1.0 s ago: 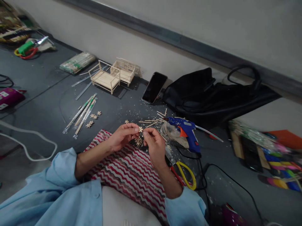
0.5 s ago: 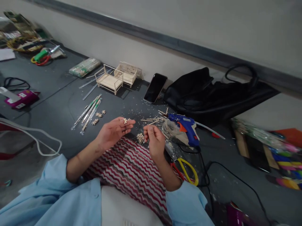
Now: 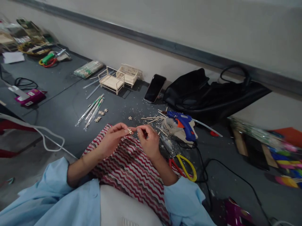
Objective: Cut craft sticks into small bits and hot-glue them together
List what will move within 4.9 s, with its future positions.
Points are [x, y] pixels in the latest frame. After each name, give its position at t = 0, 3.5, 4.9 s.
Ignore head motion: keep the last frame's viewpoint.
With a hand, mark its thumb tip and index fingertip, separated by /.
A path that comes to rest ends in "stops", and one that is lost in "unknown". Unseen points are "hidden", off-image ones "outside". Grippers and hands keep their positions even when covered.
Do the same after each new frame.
left hand: [129, 130]/[128, 131] [113, 120]/[115, 119] [130, 119]/[135, 118]
right hand: [139, 128]/[137, 130] [148, 125]/[146, 121] [153, 133]/[150, 134]

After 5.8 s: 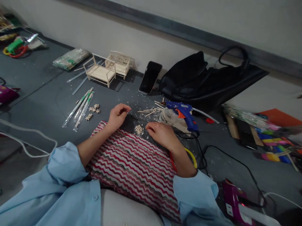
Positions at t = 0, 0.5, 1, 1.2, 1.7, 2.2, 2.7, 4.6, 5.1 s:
blue hot glue gun: [185, 112] [185, 112] [185, 112] [185, 112] [185, 112] [185, 112] [183, 108] [162, 114] [163, 113]
tiny cut stick bit: hidden hidden [143, 121] [142, 121] [141, 120] [138, 117] [134, 112] [136, 111] [136, 111]
left hand: [125, 112]/[130, 110] [134, 120]/[139, 120] [142, 124]/[143, 122] [143, 124]/[143, 122] [141, 119]/[142, 120] [137, 115]/[138, 117] [133, 111]/[135, 114] [134, 111]/[136, 110] [134, 111]/[136, 110]
right hand: [149, 129]/[146, 131] [146, 128]/[143, 130] [145, 121]/[144, 121] [144, 121]/[142, 123] [145, 123]/[139, 120] [192, 112]/[193, 110] [175, 114]/[183, 113] [159, 122]/[162, 109] unknown

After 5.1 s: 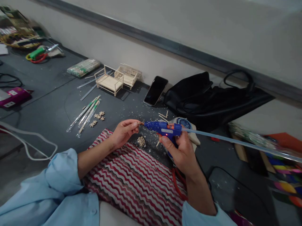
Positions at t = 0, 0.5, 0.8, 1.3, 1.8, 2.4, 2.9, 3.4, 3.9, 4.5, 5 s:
blue hot glue gun: [167, 129] [168, 128] [169, 128] [192, 127] [192, 124] stops
tiny cut stick bit: [140, 122] [140, 122] [140, 122] [140, 123] [140, 124] [140, 123] [140, 123] [140, 124] [141, 124] [145, 130] [145, 130]
left hand: [138, 123]/[140, 122] [137, 123]/[140, 122] [137, 123]/[139, 122] [138, 123]/[139, 122] [139, 124]/[140, 124] [138, 123]/[140, 123] [138, 123]/[140, 123] [139, 124]/[141, 124] [139, 124]/[141, 124] [143, 130]/[145, 131] [144, 131]/[145, 132]

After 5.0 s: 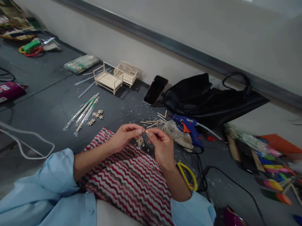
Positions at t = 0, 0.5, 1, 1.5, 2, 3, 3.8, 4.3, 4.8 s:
right hand: [147, 132]/[147, 131] [149, 133]/[150, 133] [155, 131]/[157, 134] [153, 130]/[152, 132] [149, 131]/[152, 132] [148, 133]/[151, 134] stops

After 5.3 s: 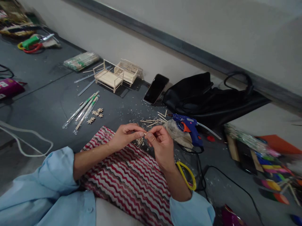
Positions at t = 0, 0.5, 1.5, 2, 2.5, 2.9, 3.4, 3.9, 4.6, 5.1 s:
tiny cut stick bit: [145, 133] [141, 125] [143, 130] [143, 130] [145, 128] [144, 132] [144, 133] [144, 133] [141, 125] [136, 119]
tiny cut stick bit: [146, 134] [142, 126] [144, 131] [144, 131] [145, 129] [144, 132] [144, 133] [144, 134] [141, 125] [136, 120]
left hand: [146, 133]/[147, 134] [141, 126]/[142, 125] [144, 130]/[144, 130] [144, 130]/[144, 131] [142, 128]/[146, 128] [144, 131]/[144, 132] [145, 134]/[144, 133] [144, 134]/[144, 133] [140, 125]/[141, 127] [135, 118]/[136, 120]
right hand: [146, 131]/[150, 134] [148, 131]/[150, 128] [147, 132]/[144, 130] [147, 132]/[144, 132] [149, 132]/[146, 132] [147, 134]/[145, 134] [146, 134]/[144, 135] [146, 134]/[143, 135] [188, 124]/[195, 119] [182, 126]/[190, 128]

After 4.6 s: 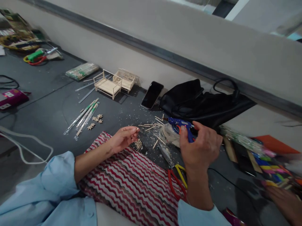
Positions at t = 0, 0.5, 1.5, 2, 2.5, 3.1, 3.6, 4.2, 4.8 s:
blue hot glue gun: [183, 126] [182, 127] [161, 131] [160, 131] [159, 131] [168, 130] [185, 126] [179, 128] [180, 130]
tiny cut stick bit: [138, 129] [134, 124] [137, 118] [138, 119] [138, 120] [138, 120] [138, 119] [136, 121] [136, 120]
tiny cut stick bit: [139, 129] [134, 124] [137, 119] [138, 119] [139, 120] [138, 120] [138, 120] [137, 122] [136, 121]
left hand: [137, 129]/[139, 131] [132, 123]/[133, 124] [135, 118]/[137, 119] [137, 119]/[138, 121] [138, 119]/[139, 121] [137, 119]/[138, 121] stops
right hand: [182, 127]/[188, 122] [177, 129]/[186, 130] [155, 134]/[152, 137] [153, 134]/[152, 140] [153, 134]/[152, 137] [161, 135]/[160, 134] [184, 125]/[184, 125] [187, 129]/[191, 128] [141, 140]/[135, 137]

